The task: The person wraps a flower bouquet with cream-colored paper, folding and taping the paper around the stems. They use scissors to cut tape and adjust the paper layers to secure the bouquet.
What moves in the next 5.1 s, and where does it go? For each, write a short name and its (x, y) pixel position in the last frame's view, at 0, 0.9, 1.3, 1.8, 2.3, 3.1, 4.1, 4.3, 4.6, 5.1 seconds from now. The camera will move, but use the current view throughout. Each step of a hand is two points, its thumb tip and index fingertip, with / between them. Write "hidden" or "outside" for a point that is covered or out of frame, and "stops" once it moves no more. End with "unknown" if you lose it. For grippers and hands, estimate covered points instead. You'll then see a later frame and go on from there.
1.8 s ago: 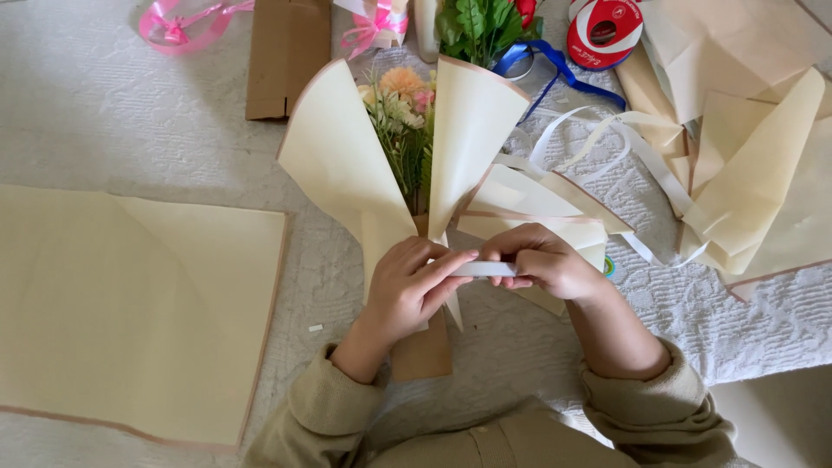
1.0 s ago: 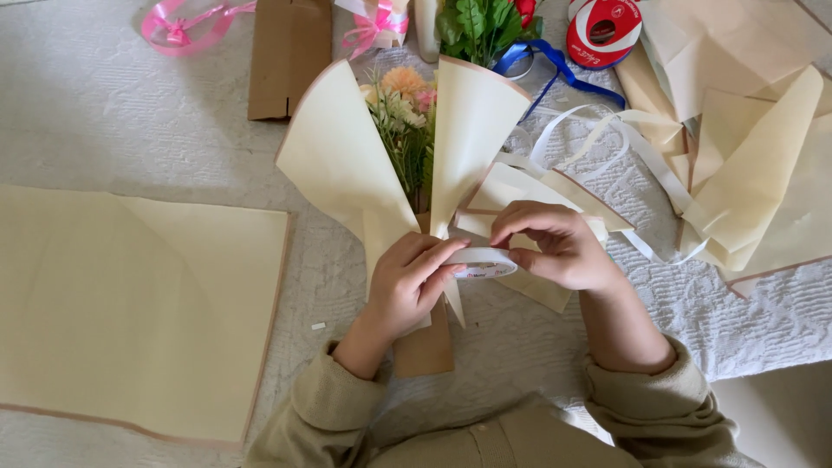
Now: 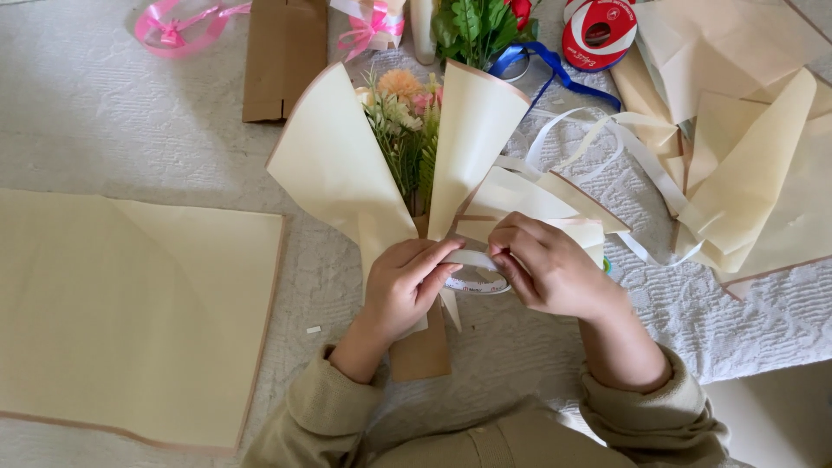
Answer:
white tape roll: (474, 273) (470, 289) (470, 289) (469, 293) (470, 289) (470, 297) (468, 295) (470, 293) (469, 296) (462, 289)
right hand: (493, 255)/(487, 252) (499, 268)/(490, 264) (500, 269)/(496, 268) (500, 276)/(497, 280) (505, 265)/(493, 258) (498, 281)/(502, 283) (498, 271)/(491, 271) (501, 270)/(497, 271) (501, 274)/(495, 277) (516, 288)/(507, 300)

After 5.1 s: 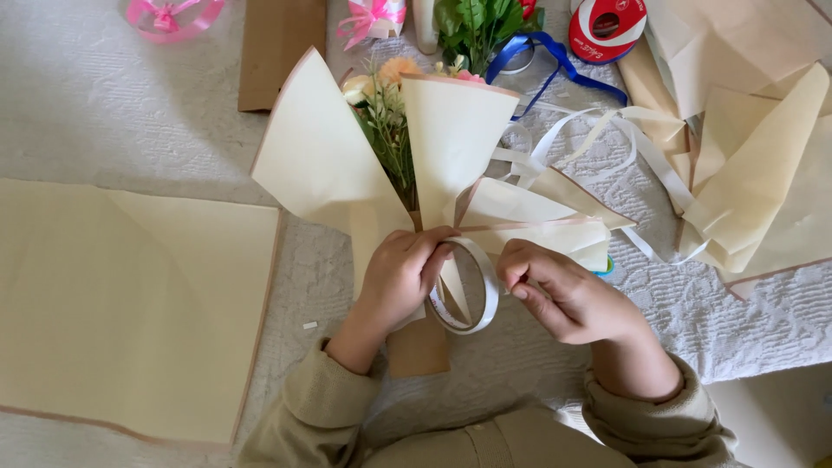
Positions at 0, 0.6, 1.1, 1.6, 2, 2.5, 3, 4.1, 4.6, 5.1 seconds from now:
flower bouquet wrapped in cream paper: (400, 186) (410, 190) (418, 194) (418, 194) (419, 194) (415, 194) (421, 192) (432, 182) (420, 189) (407, 193)
white tape roll: (462, 285) (506, 308) (522, 280) (490, 311) (502, 309) (496, 293) (494, 293) (501, 283) (481, 273) (473, 273)
blue-handled scissors: (605, 266) (605, 266) (605, 266) (605, 266) (605, 266) (605, 266) (605, 266) (567, 235) (549, 251) (608, 270)
left hand: (452, 245)/(456, 230) (480, 271)/(484, 244) (540, 300)/(518, 234) (506, 272)/(521, 264) (514, 318)/(525, 263) (516, 293)/(511, 236) (515, 282)/(529, 249) (513, 287)/(518, 242) (497, 282)/(486, 218) (485, 280)/(474, 218)
right hand: (517, 285)/(507, 296) (511, 272)/(516, 266) (512, 260)/(521, 256) (519, 278)/(530, 273) (512, 262)/(528, 261) (526, 243)/(558, 253) (557, 225)/(574, 226) (578, 253)/(560, 238) (568, 287)/(547, 241) (631, 318)/(618, 272)

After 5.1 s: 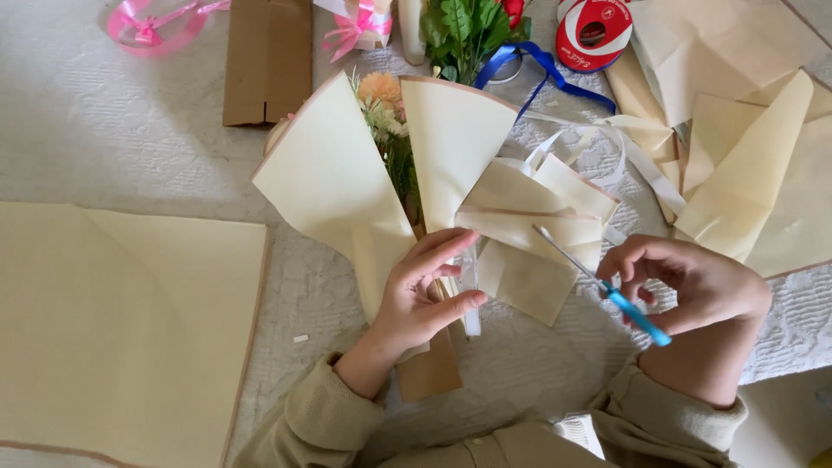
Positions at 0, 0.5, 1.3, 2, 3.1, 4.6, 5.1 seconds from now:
white tape roll: (469, 292) (470, 296) (474, 298) (485, 304) (499, 296) stops
blue-handled scissors: (607, 289) (572, 292) (579, 273) (534, 247) (516, 259) stops
left hand: (482, 300)/(470, 237) (486, 306)/(477, 242) (493, 312)/(482, 239) (515, 336)/(515, 263) (343, 255)/(331, 243) (430, 315)/(412, 240) (432, 306)/(412, 234)
right hand: (631, 335)/(616, 288) (605, 349)/(565, 288) (600, 313)/(578, 270) (521, 283)/(517, 246) (424, 330)/(437, 286) (414, 250)/(411, 212) (446, 256)/(447, 235)

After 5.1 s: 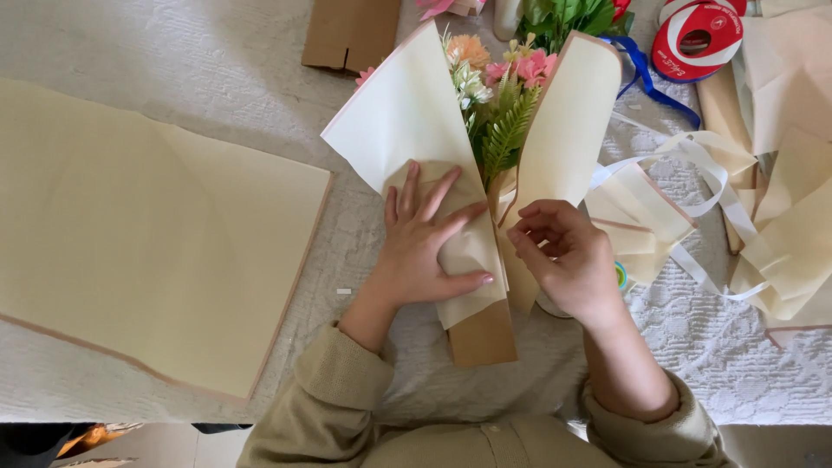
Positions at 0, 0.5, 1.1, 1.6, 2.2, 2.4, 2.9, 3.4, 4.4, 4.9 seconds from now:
flower bouquet wrapped in cream paper: (481, 179) (484, 179) (484, 180) (485, 181) (486, 184) (485, 182) (488, 183) (476, 185) (472, 182) (463, 181)
left hand: (495, 284)/(486, 209) (495, 285)/(488, 208) (497, 288)/(487, 209) (490, 286)/(488, 211) (466, 274)/(484, 239) (487, 269)/(492, 249) (489, 270)/(494, 249) (485, 274)/(475, 254) (495, 281)/(496, 270) (412, 225)/(401, 266)
right hand: (518, 237)/(524, 216) (500, 245)/(509, 232) (509, 255)/(503, 242) (489, 278)/(492, 248) (497, 277)/(504, 243) (553, 247)/(576, 252) (512, 227)/(540, 221) (486, 216)/(497, 206) (480, 218)/(478, 216) (467, 229)/(463, 211)

